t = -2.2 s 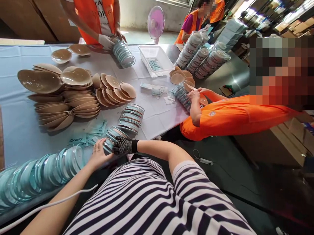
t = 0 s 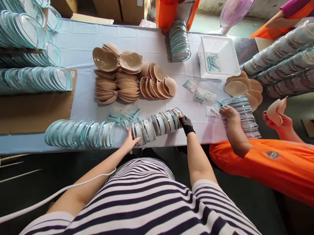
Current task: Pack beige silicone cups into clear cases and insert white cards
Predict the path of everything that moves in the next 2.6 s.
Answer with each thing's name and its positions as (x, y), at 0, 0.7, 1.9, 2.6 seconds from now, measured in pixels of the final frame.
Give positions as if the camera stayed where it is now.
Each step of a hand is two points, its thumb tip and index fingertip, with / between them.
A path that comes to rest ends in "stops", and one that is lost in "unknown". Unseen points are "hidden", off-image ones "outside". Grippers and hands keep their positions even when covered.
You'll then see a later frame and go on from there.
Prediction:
stack of filled clear cases: (157, 125) (186, 132) (189, 127) (189, 127)
short row of empty clear cases: (79, 134) (79, 134) (89, 131) (111, 134)
left hand: (140, 137)/(132, 127) (168, 135)/(170, 129) (59, 131)/(64, 133) (81, 130)/(84, 126)
right hand: (179, 115)/(177, 118) (189, 144)/(191, 130) unknown

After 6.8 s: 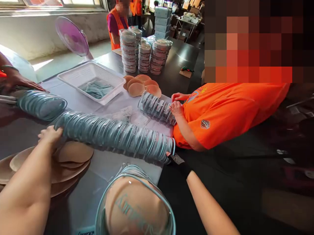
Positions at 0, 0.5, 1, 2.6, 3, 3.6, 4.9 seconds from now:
long row of empty clear cases: (115, 136) (81, 149) stops
left hand: (65, 125)/(55, 126) (57, 172)/(50, 157) unknown

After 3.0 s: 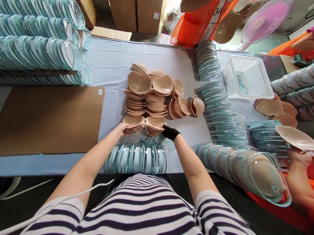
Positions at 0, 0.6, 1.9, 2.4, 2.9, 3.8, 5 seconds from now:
small stack of beige silicone cups: (144, 125) (141, 122) (138, 125) stops
pair of beige silicone cups: hidden hidden (139, 131) (129, 180) (123, 193) (134, 173) (131, 175)
left hand: (132, 127)/(131, 123) (122, 125)/(120, 117) (131, 129)/(133, 132) (125, 170)/(125, 173) (125, 182)/(127, 186) (134, 169)/(134, 170) (134, 165)/(131, 168)
right hand: (160, 124)/(161, 126) (161, 124)/(162, 119) (153, 130)/(152, 128) (132, 163)/(135, 166) (132, 162)/(133, 166) (138, 160)/(134, 154) (137, 158)/(136, 156)

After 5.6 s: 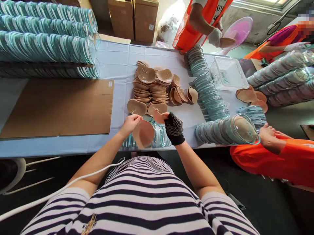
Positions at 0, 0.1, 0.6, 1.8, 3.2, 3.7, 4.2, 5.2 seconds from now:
short row of empty clear cases: (145, 137) (145, 137) (145, 137) (145, 137) (145, 137) (158, 136) (160, 147) (167, 141)
pair of beige silicone cups: (148, 128) (152, 118) (148, 135) (150, 128) (167, 125) (177, 141) (172, 143) (169, 138)
white card with teal lettering: hidden hidden (167, 118) hidden (166, 131) hidden hidden hidden
clear case with teal rim: hidden hidden hidden hidden (164, 140) (167, 136) (168, 135) (171, 136)
right hand: (161, 119)/(157, 118) (156, 124)/(151, 125) (153, 132)/(154, 123) unknown

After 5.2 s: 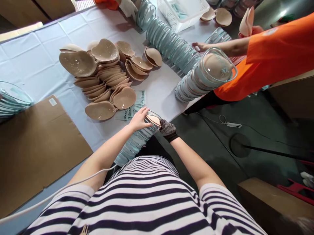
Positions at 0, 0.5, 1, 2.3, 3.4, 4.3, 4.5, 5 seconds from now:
short row of empty clear cases: (136, 142) (133, 141) (133, 141) (132, 141) (129, 141) (128, 139) (129, 140) (129, 137)
pair of beige silicone cups: (154, 120) (154, 120) (153, 121) (152, 124) (151, 125) (149, 126) (149, 123) (150, 118)
left hand: (151, 125)/(149, 109) (151, 125)/(151, 109) (151, 124)/(150, 110) (155, 122)/(154, 123) (152, 124)/(153, 114) (148, 121)/(153, 118) (146, 118)/(150, 114) (152, 120)/(151, 112)
right hand: (157, 124)/(158, 121) (158, 127)/(158, 122) (156, 127)/(157, 123) (153, 127)/(152, 128) (153, 131)/(151, 130) (149, 134)/(148, 130) (151, 131)/(151, 126) (153, 125)/(153, 120)

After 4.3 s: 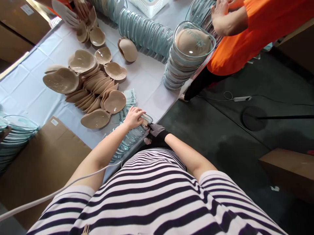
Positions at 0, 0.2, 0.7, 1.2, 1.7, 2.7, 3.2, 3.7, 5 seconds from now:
short row of empty clear cases: (129, 140) (130, 141) (129, 138) (128, 139) (129, 141) (137, 135) stops
pair of beige silicone cups: (145, 123) (144, 120) (144, 115) (144, 116) (138, 116) (139, 115) (139, 115) hidden hidden
clear case with teal rim: (146, 120) (145, 118) (144, 114) (144, 116) (138, 115) (141, 113) (141, 113) hidden hidden
pair of beige silicone cups: hidden hidden hidden hidden (105, 109) (102, 109) (100, 114) (110, 149) (112, 148)
left hand: (141, 119)/(146, 114) (139, 116)/(143, 111) (145, 116)/(143, 109) (144, 116)/(142, 112) (137, 115)/(131, 107) (106, 113)/(100, 108) (97, 116)/(102, 117) (104, 141)/(109, 143) (107, 135)/(110, 140)
right hand: (147, 131)/(146, 127) (148, 127)/(148, 123) (149, 121)/(149, 116) (149, 118)/(146, 112) (141, 123)/(143, 114) (114, 99)/(110, 100) unknown

